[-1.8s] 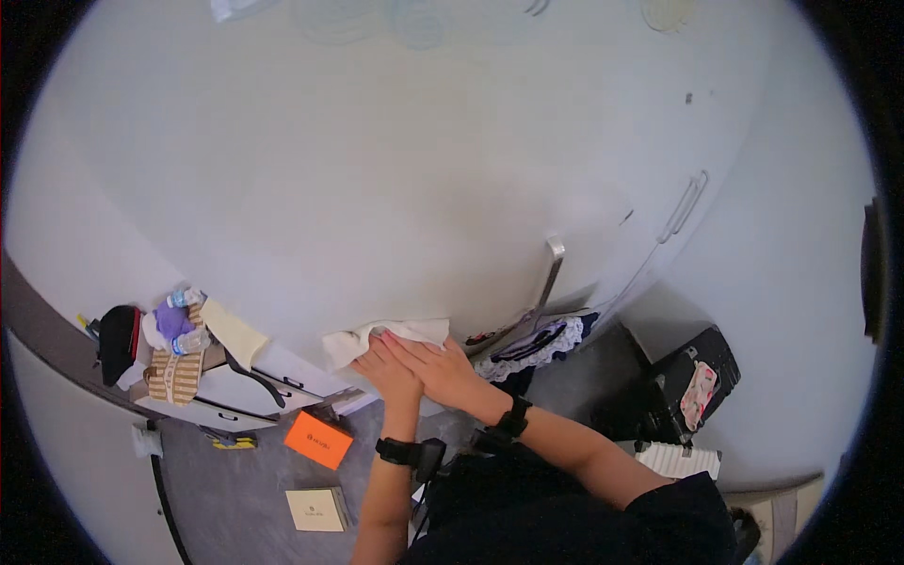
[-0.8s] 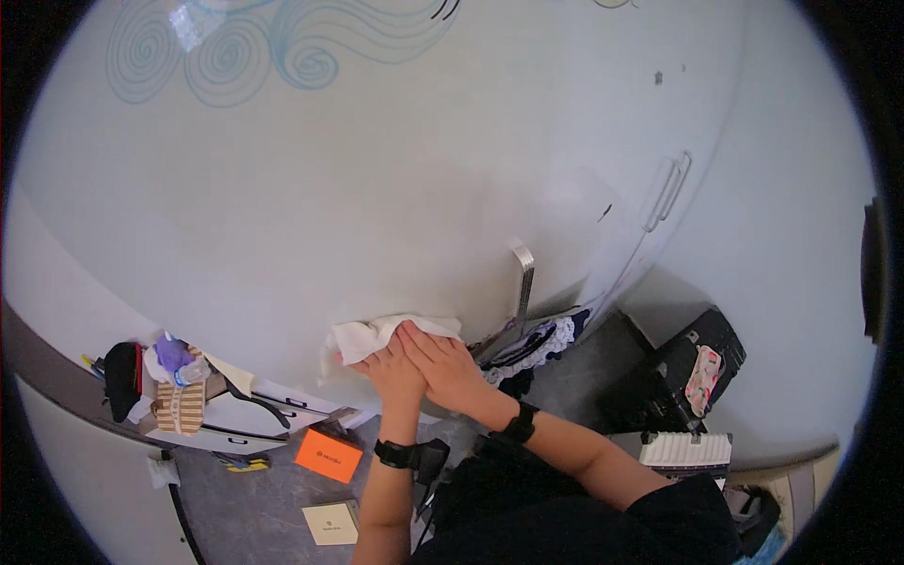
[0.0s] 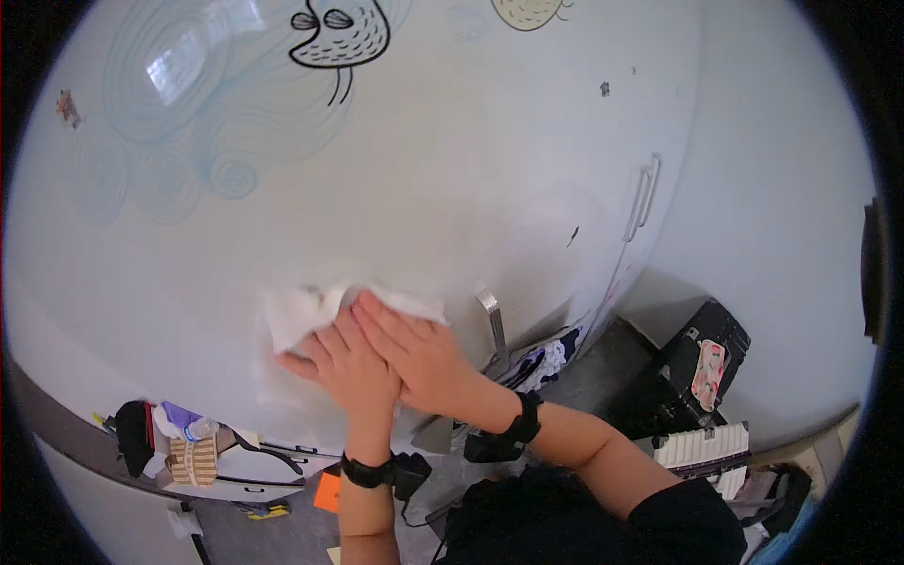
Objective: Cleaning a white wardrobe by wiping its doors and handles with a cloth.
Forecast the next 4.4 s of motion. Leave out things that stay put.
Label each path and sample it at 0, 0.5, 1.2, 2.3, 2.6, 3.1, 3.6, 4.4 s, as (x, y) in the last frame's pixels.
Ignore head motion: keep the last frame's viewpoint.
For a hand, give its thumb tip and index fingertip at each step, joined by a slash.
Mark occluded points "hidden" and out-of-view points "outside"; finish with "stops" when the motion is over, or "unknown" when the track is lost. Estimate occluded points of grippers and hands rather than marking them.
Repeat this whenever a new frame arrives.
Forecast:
white cleaning cloth: (331, 305) (414, 210) (463, 198) (562, 184) (556, 199) (529, 77) outside hidden
left hand: (372, 323)/(327, 300) (444, 254)/(413, 222) (484, 246)/(468, 213) (562, 235)/(562, 199) (548, 243)/(552, 216) (549, 126)/(539, 104) outside unknown
right hand: (386, 375)/(359, 317) (446, 311)/(441, 232) (480, 305)/(487, 227) (562, 236)/(577, 203) (538, 230)/(534, 209) (549, 104)/(539, 59) outside unknown

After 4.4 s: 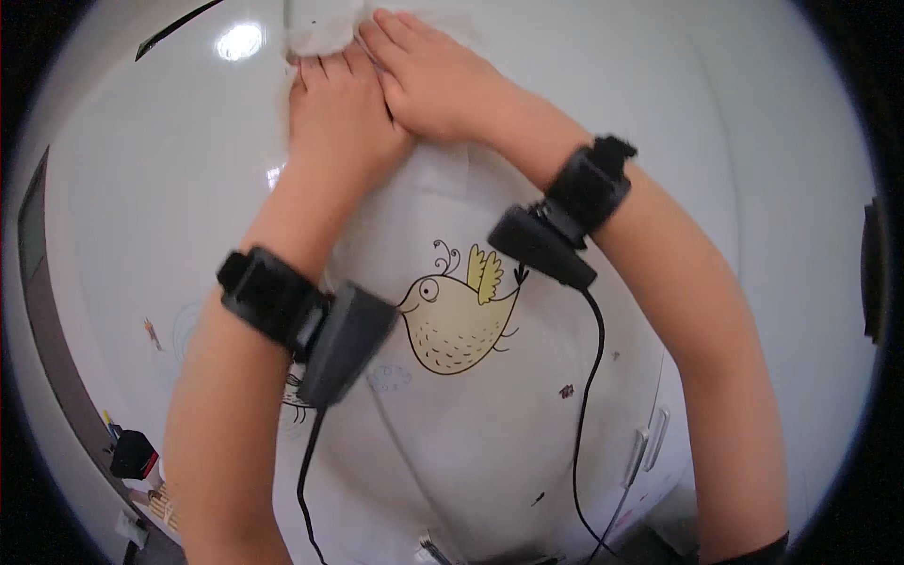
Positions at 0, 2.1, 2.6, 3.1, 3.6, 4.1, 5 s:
white cleaning cloth: (328, 35) (581, 234) (570, 405) (583, 298) (591, 294) (560, 460) (537, 514)
left hand: (386, 93)/(354, 56) (605, 308)/(596, 238) (584, 459)/(578, 405) (599, 360)/(588, 322) (610, 360)/(600, 326) (563, 497)/(561, 481) (540, 546)/(537, 532)
right hand: (378, 72)/(365, 27) (612, 292)/(617, 238) (598, 418)/(590, 386) (594, 314)/(599, 270) (600, 308)/(602, 262) (565, 469)/(569, 437) (539, 527)/(547, 500)

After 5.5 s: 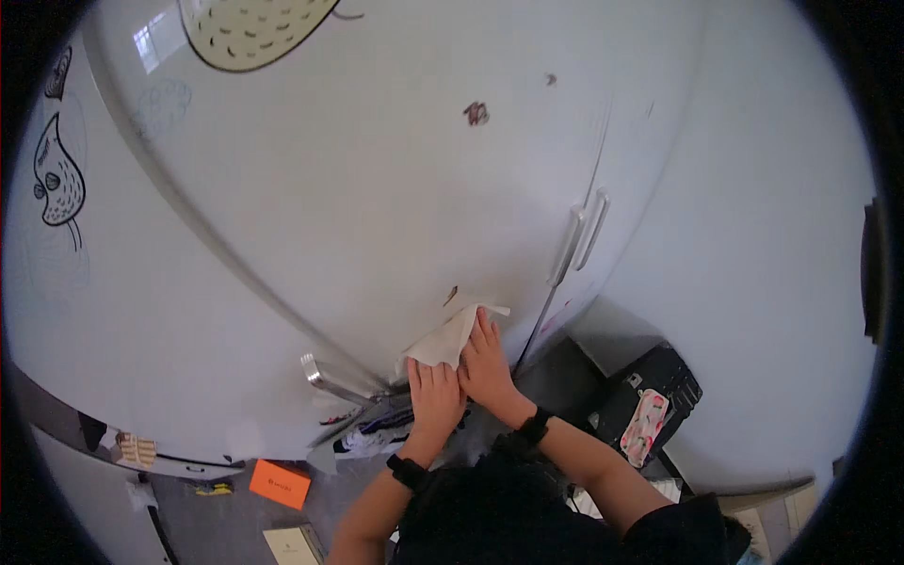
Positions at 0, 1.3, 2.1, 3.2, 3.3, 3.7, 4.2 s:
white cleaning cloth: (442, 343) (351, 298) (350, 308) (361, 309) stops
left hand: (459, 384)/(447, 369) (396, 329)/(362, 293) (387, 325)/(373, 291) (390, 323)/(373, 288) (393, 324)/(377, 287) (392, 325)/(386, 297) (395, 324)/(390, 297)
right hand: (457, 361)/(459, 328) (408, 319)/(395, 272) (398, 324)/(392, 282) (399, 330)/(395, 288) stops

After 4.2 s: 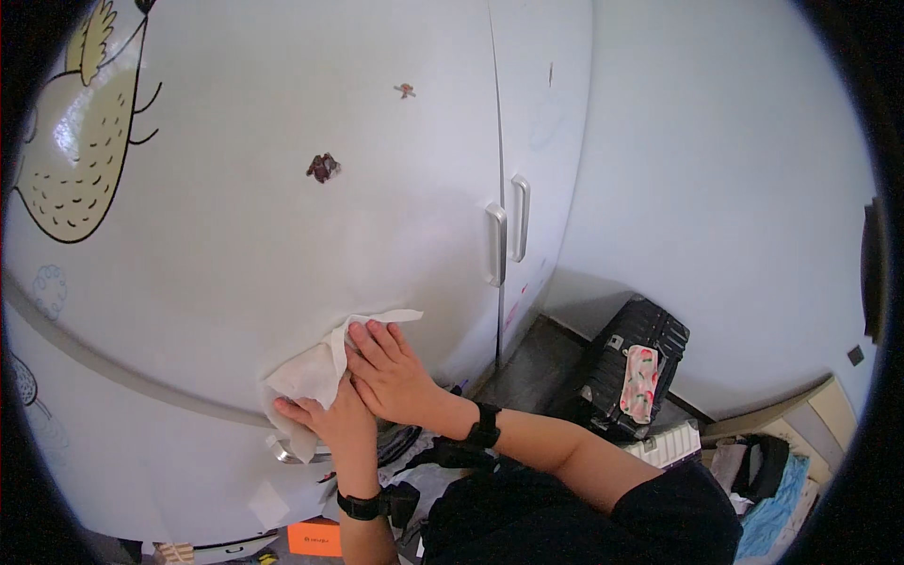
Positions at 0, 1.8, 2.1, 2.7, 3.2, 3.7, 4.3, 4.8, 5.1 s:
white cleaning cloth: (315, 371) (322, 372) (325, 373) (330, 376) (329, 375) (330, 376) (331, 375) (337, 375) (340, 377)
right hand: (358, 379)/(339, 342) (362, 383)/(352, 349) stops

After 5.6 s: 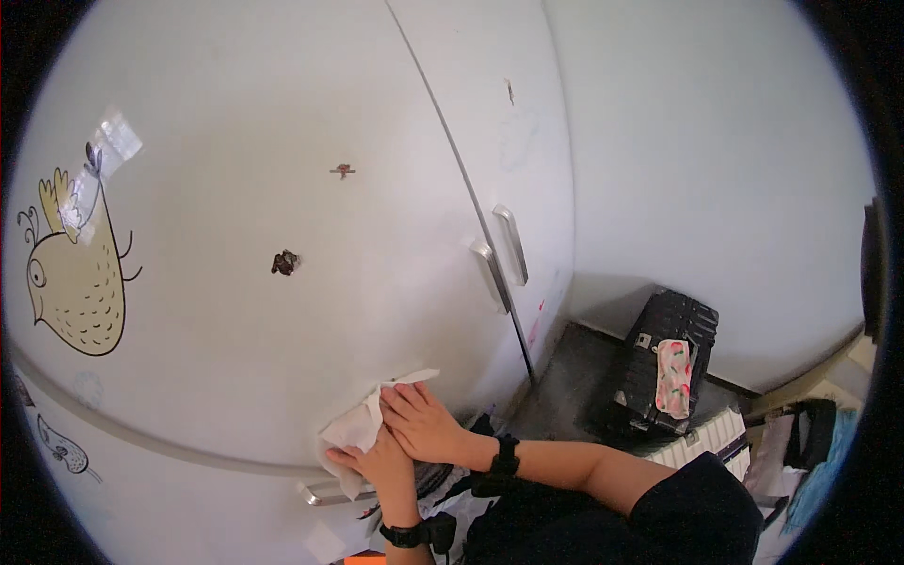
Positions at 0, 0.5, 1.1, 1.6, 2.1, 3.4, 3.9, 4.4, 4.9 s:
white cleaning cloth: (357, 424) (358, 427) (411, 278) (431, 305) (434, 296) (441, 289) stops
left hand: (387, 424)/(368, 403) (389, 424)/(365, 407) (427, 311)/(417, 276) (444, 336)/(435, 309) (453, 336)/(441, 303) (460, 331)/(448, 303) stops
right hand: (392, 431)/(381, 405) (399, 429)/(378, 406) (436, 313)/(436, 268) (451, 329)/(444, 282) (457, 317)/(453, 268) (465, 307)/(454, 265) (465, 305)/(454, 266) stops

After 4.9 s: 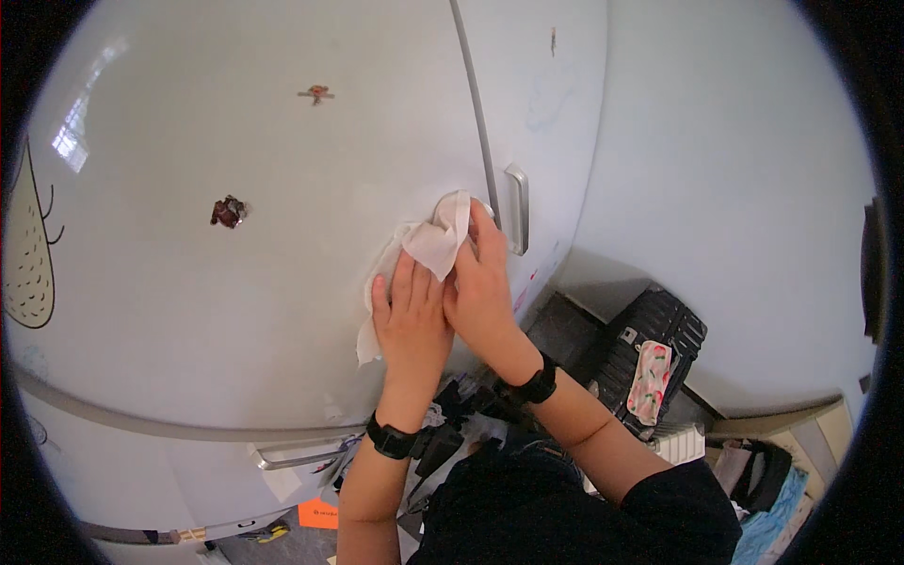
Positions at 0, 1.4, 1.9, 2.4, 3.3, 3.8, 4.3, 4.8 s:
white cleaning cloth: (432, 243) (361, 370) (315, 405) (314, 398) (300, 392) (298, 388) (304, 392) (307, 393)
left hand: (444, 293)/(438, 261) (387, 400)/(364, 377) (364, 410)/(324, 391) (354, 392)/(328, 366) (347, 388)/(318, 366) stops
right hand: (455, 265)/(449, 222) (381, 397)/(360, 374) (364, 421)/(336, 394) (357, 416)/(334, 385) (350, 416)/(331, 386) unknown

